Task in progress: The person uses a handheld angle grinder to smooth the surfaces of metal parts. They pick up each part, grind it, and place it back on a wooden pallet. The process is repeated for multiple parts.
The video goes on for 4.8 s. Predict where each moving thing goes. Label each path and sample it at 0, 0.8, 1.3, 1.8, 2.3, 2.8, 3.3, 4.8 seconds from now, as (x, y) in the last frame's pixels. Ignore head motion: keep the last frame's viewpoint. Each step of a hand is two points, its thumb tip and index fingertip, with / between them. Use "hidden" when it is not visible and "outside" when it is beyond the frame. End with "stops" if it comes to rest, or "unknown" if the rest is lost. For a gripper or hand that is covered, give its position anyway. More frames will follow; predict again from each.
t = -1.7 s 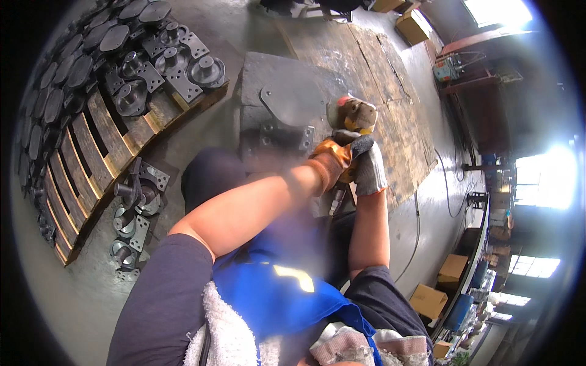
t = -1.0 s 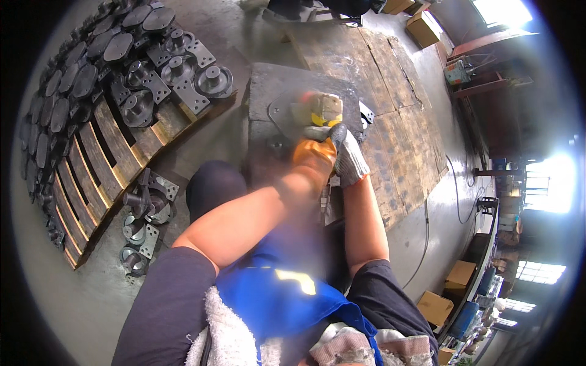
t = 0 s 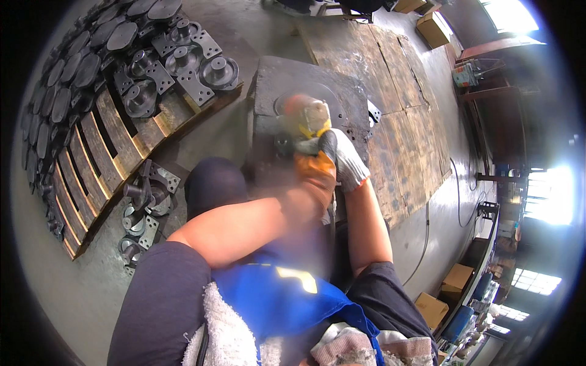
yellow pneumatic angle grinder: (314, 128) (352, 157) (363, 165) (334, 151) (335, 154) (340, 154) (359, 153) (331, 152)
left hand: (328, 162)/(322, 154) (362, 178)/(355, 170) (360, 196)/(362, 187) (324, 199)/(331, 176) (326, 204)/(337, 175) (337, 185)/(341, 169) (350, 195)/(357, 172) (323, 183)/(332, 160)
right hand: (303, 150)/(309, 147) (343, 171)/(336, 163) (356, 179)/(345, 173) (325, 184)/(326, 171) (326, 172)/(327, 171) (330, 169)/(328, 167) (346, 174)/(341, 165) (336, 153)/(324, 160)

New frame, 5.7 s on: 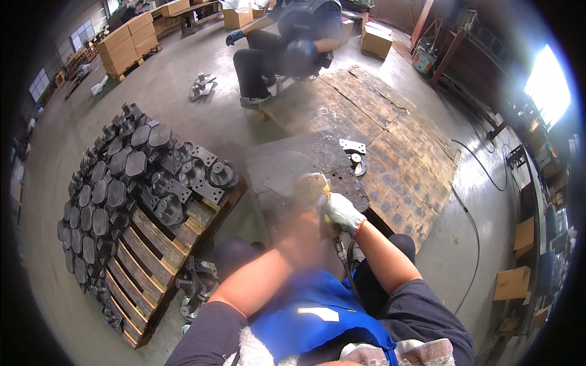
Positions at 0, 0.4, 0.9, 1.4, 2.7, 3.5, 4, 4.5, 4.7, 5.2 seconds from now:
yellow pneumatic angle grinder: (316, 197) (314, 196) (321, 194) (317, 196) (277, 183) (317, 194) (344, 188) (314, 191) (322, 193) (326, 192)
left hand: (320, 232)/(318, 217) (311, 233)/(315, 214) (329, 223)/(327, 210) (323, 224)/(319, 210) (286, 210)/(284, 202) (331, 217)/(327, 205) (357, 213)/(351, 194) (326, 202)/(326, 205) (328, 220)/(323, 211) (331, 218)/(329, 212)
right hand: (315, 199)/(315, 206) (316, 202)/(318, 207) (322, 204)/(323, 209) (315, 200)/(318, 209) (289, 201)/(292, 205) (317, 201)/(319, 208) (338, 207)/(337, 199) (319, 204)/(319, 203) (323, 205)/(323, 204) (325, 205)/(326, 204)

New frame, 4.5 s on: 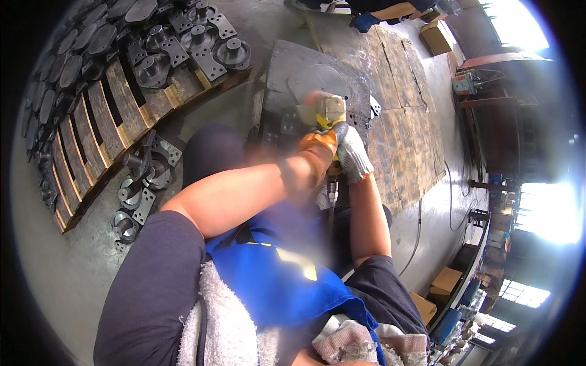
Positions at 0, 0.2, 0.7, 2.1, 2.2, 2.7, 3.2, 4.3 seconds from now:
yellow pneumatic angle grinder: (328, 122) (335, 129) (338, 130) (352, 107) (351, 103) (335, 102) (337, 105) (333, 130)
left hand: (334, 140)/(330, 143) (326, 158)/(325, 147) (327, 158)/(328, 150) (352, 123)/(347, 126) (352, 122)/(346, 125) (340, 128)/(342, 121) (339, 134)/(337, 130) (329, 154)/(326, 149)
right hand: (325, 138)/(325, 136) (329, 141)/(327, 139) (331, 142)/(331, 141) (342, 111)/(336, 109) (345, 108)/(338, 105) (339, 105)/(329, 103) (337, 109)/(329, 107) (334, 130)/(326, 130)

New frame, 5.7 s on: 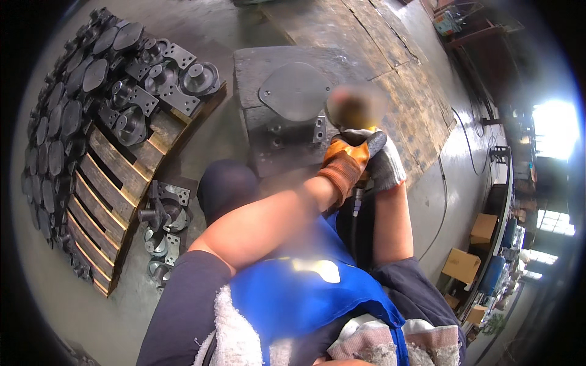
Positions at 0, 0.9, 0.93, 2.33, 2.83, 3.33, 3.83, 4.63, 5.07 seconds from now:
yellow pneumatic angle grinder: (356, 124) (388, 140) (384, 139) (368, 135) (374, 120) (369, 132) (350, 127) (338, 123) (336, 122)
left hand: (381, 139)/(366, 133) (392, 167)/(383, 158) (388, 172)/(379, 157) (373, 159)/(371, 148) (365, 175)/(370, 159) (370, 155)/(378, 148) (360, 168)/(362, 151) (354, 150)/(357, 141) (348, 151)/(354, 144)
right hand: (360, 136)/(350, 132) (390, 141)/(380, 136) (385, 141)/(376, 137) (376, 140)/(366, 137) (381, 136)/(369, 137) (371, 142)/(358, 141) (350, 138)/(343, 137) (334, 130)/(327, 129) (331, 132)/(323, 133)

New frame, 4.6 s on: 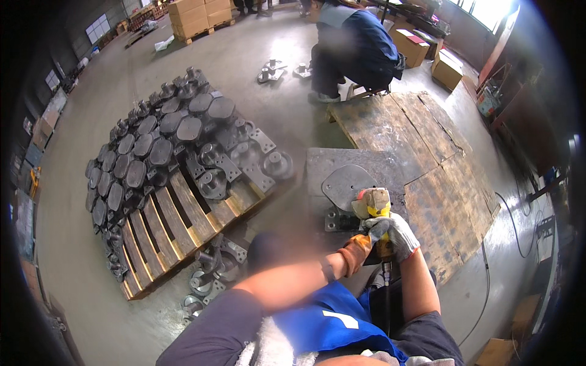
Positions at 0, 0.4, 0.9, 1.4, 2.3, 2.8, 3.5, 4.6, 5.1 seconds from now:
yellow pneumatic angle grinder: (376, 214) (375, 213) (377, 215) (389, 216) (405, 212) (380, 214) (372, 190) (363, 212) (367, 208)
left hand: (385, 235)/(390, 229) (382, 236)/(387, 232) (367, 230)/(360, 227) (387, 223)/(396, 220) (401, 244)/(406, 228) (391, 229)/(385, 227) (371, 224)/(369, 212) (380, 233)/(379, 233) (378, 231)/(371, 225)
right hand: (373, 220)/(368, 219) (371, 222)/(366, 222) (375, 224)/(368, 227) (385, 223)/(379, 222) (395, 223)/(393, 221) (370, 229)/(369, 221) (368, 204)/(366, 199) (356, 227)/(357, 220) (359, 221)/(359, 214)

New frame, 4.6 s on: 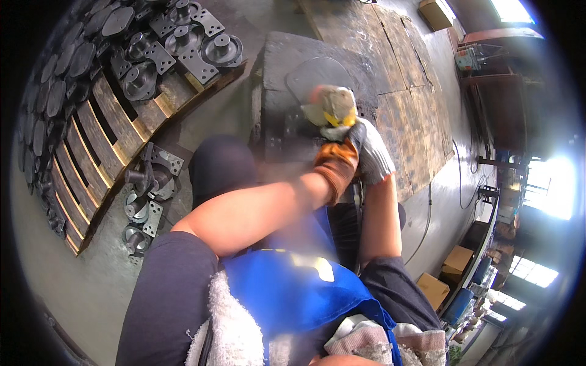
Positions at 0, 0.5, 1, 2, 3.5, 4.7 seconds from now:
yellow pneumatic angle grinder: (336, 119) (339, 115) (329, 114) (322, 93) (337, 122) (360, 153)
left hand: (351, 148)/(348, 147) (344, 144)/(335, 134) (356, 147)/(339, 141) (330, 141)/(330, 124) (337, 167)/(336, 151) (364, 173)/(356, 174)
right hand: (328, 138)/(328, 128) (332, 129)/(330, 121) (326, 129)/(320, 122) (327, 108)/(319, 111) (325, 133)/(325, 127) (346, 160)/(347, 152)

